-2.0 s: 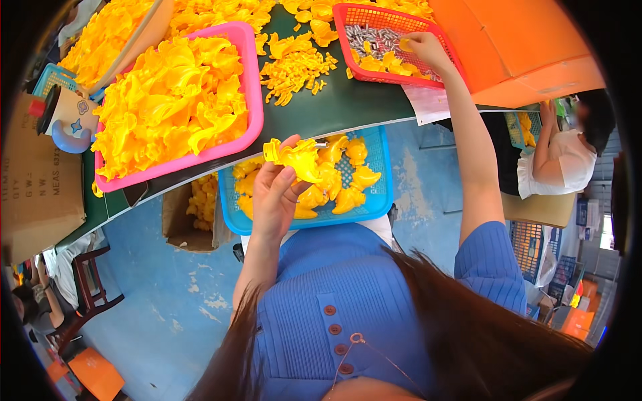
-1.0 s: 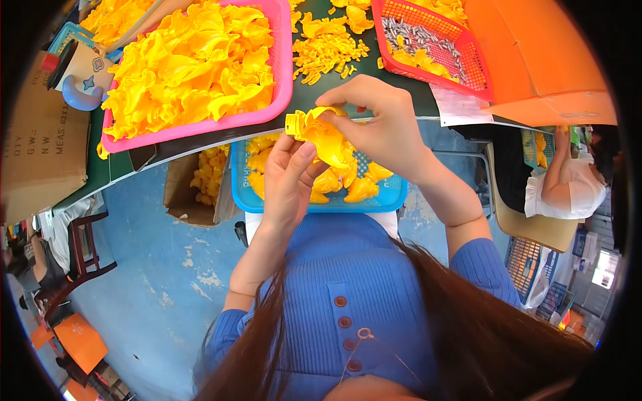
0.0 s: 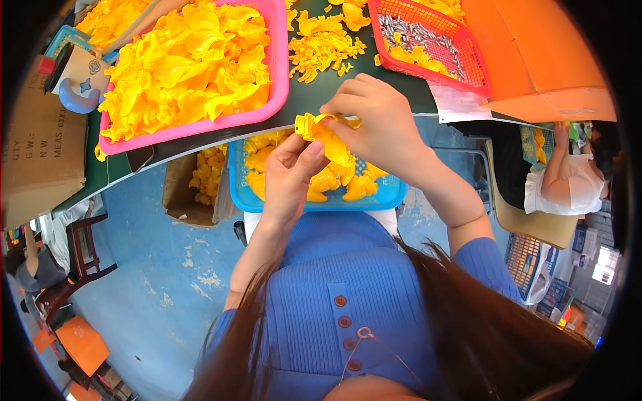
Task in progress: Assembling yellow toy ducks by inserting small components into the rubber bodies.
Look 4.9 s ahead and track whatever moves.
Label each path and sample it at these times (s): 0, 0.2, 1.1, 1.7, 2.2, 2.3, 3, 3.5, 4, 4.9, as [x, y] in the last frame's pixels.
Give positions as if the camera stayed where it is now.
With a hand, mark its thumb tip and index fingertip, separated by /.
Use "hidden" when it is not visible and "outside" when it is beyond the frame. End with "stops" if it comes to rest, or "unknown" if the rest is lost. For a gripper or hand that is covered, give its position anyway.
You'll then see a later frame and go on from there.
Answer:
yellow duck body half shell: [329, 143] [331, 143] [325, 140] [323, 140] [324, 135] [323, 136] [322, 140] [322, 135] stops
left hand: [316, 144]/[324, 129] [321, 143]/[325, 127] [313, 143]/[318, 126] [314, 143]/[317, 127] [313, 137]/[315, 120] [313, 138]/[313, 119] [313, 142]/[309, 117] stops
right hand: [338, 119]/[335, 110] [337, 120]/[333, 111] [336, 116]/[326, 109] [327, 117]/[319, 109] [326, 115]/[322, 107] [326, 114]/[322, 109] [327, 116]/[315, 107] [335, 116]/[324, 108] stops

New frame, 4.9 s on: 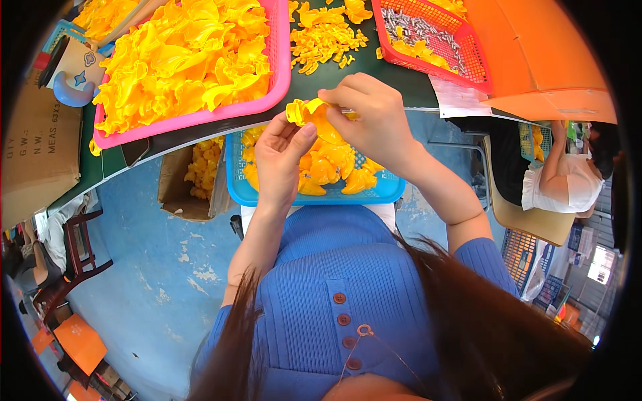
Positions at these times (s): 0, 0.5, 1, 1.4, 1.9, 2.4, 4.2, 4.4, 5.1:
yellow duck body half shell: [321, 125] [322, 123] [322, 126] [322, 111] [296, 126] [289, 136] [330, 131] [324, 127] [320, 131]
small curved yellow plastic piece: [315, 105] [312, 103] [318, 106] [337, 96] hidden hidden hidden hidden hidden
yellow duck body half shell: hidden hidden hidden hidden hidden hidden [391, 81] [354, 112] [333, 120]
left hand: [311, 128]/[306, 109] [311, 125]/[306, 109] [315, 129]/[306, 109] [334, 141]/[305, 99] [312, 144]/[284, 105] [302, 155]/[277, 111] [318, 140]/[324, 112] [322, 139]/[329, 114] [310, 134]/[326, 117]
right hand: [334, 106]/[327, 97] [332, 101]/[323, 94] [334, 108]/[331, 100] [342, 100]/[345, 98] [318, 116]/[331, 112] [204, 47]/[208, 44] [385, 97]/[390, 71] [365, 136]/[360, 90] [349, 151]/[334, 107]

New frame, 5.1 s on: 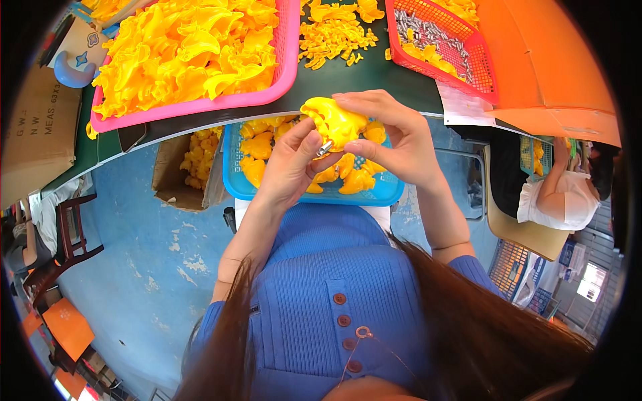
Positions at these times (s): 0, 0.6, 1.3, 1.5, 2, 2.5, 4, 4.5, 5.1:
yellow duck body half shell: [323, 128] [323, 127] [324, 127] [324, 126] [324, 126] [323, 126] [335, 135] [340, 151] [326, 154]
yellow duck body half shell: [338, 118] [339, 117] [340, 117] [338, 117] [338, 117] [337, 117] [337, 119] [339, 136] [329, 133]
right hand: [352, 151]/[341, 104] [352, 148]/[340, 103] [352, 148]/[340, 102] [350, 147]/[340, 103] [350, 147]/[339, 102] [350, 146]/[338, 101] [339, 155]/[345, 109] [340, 176]/[339, 128] [339, 176]/[348, 132]

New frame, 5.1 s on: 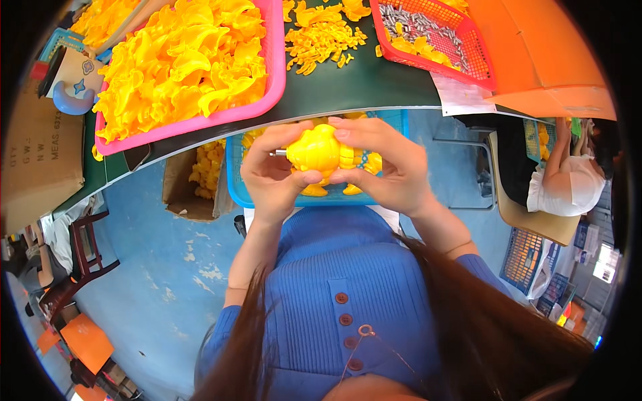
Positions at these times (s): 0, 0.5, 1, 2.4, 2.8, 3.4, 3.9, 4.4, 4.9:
yellow duck body half shell: [319, 160] [324, 169] [329, 154] hidden hidden hidden hidden hidden [302, 129]
yellow duck body half shell: [320, 139] [325, 148] [334, 135] hidden hidden hidden hidden hidden hidden
left hand: [324, 177]/[299, 131] [333, 201]/[311, 136] [335, 173]/[317, 138] [291, 160]/[299, 137] [310, 193]/[314, 172] [331, 216]/[325, 201] [320, 200]/[314, 185] [311, 189]/[311, 173] [311, 161]/[275, 96]
right hand: [335, 180]/[339, 136] [343, 184]/[348, 148] [353, 161]/[352, 109] [342, 175]/[339, 150] [345, 143]/[351, 120] outside [292, 4]/outside outside [335, 153]/[327, 145]

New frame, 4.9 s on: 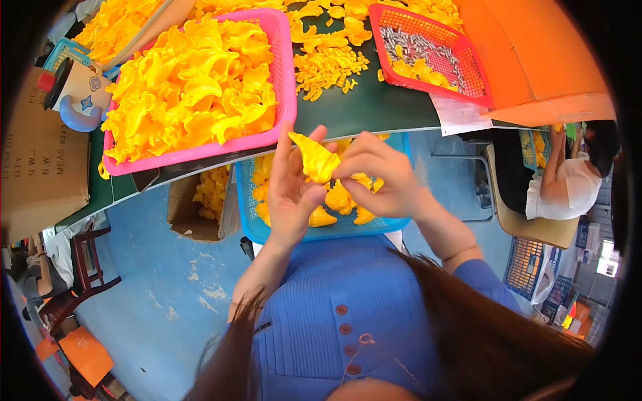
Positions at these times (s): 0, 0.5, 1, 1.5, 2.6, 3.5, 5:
yellow duck body half shell: [315, 158] [303, 164] [311, 169] [317, 167] [330, 159] [319, 164] [325, 167]
yellow duck body half shell: [315, 158] [303, 164] [311, 169] [317, 167] [330, 159] [319, 164] [325, 167]
tiny yellow plastic peg: hidden hidden [339, 80] [321, 146] hidden hidden hidden
left hand: [325, 190]/[287, 125] [278, 169]/[293, 130] [290, 174]/[307, 136] [290, 170]/[313, 147] [297, 160]/[304, 131] [317, 178]/[301, 145] [319, 181]/[309, 145]
right hand: [346, 181]/[339, 174] [352, 90]/[347, 82] [349, 85]/[345, 77] [335, 151]/[330, 142] [350, 172]/[354, 152] [408, 52]/[408, 47] [359, 155]/[355, 148]

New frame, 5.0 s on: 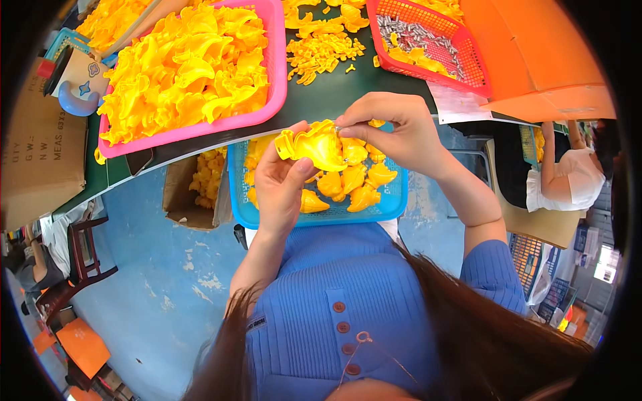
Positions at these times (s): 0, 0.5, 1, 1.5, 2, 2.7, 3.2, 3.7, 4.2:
yellow duck body half shell: [314, 146] [312, 148] [312, 145] [320, 150] [328, 146] [318, 145] [314, 144] [319, 147] [323, 145]
yellow duck body half shell: [314, 146] [312, 148] [312, 145] [320, 150] [328, 146] [318, 145] [314, 144] [319, 147] [323, 145]
small silver metal pin: [339, 128] [336, 131] [339, 127] [347, 134] [357, 133] hidden hidden hidden hidden
small curved yellow plastic piece: hidden hidden hidden hidden [360, 85] [308, 121] [301, 122] [307, 126] [311, 127]
left hand: [307, 159]/[299, 125] [297, 154]/[303, 127] [295, 149]/[303, 127] [303, 154]/[307, 128] [316, 152]/[315, 122] [301, 148]/[303, 128] [299, 146]/[303, 129] [306, 148]/[307, 132] [312, 148]/[305, 124]
right hand: [349, 134]/[345, 126] [346, 135]/[339, 128] [361, 118]/[353, 102] [419, 48]/[414, 43] [366, 83]/[358, 73] [327, 118]/[321, 110] [321, 120]/[316, 115] [325, 123]/[326, 120] [329, 126]/[329, 121]

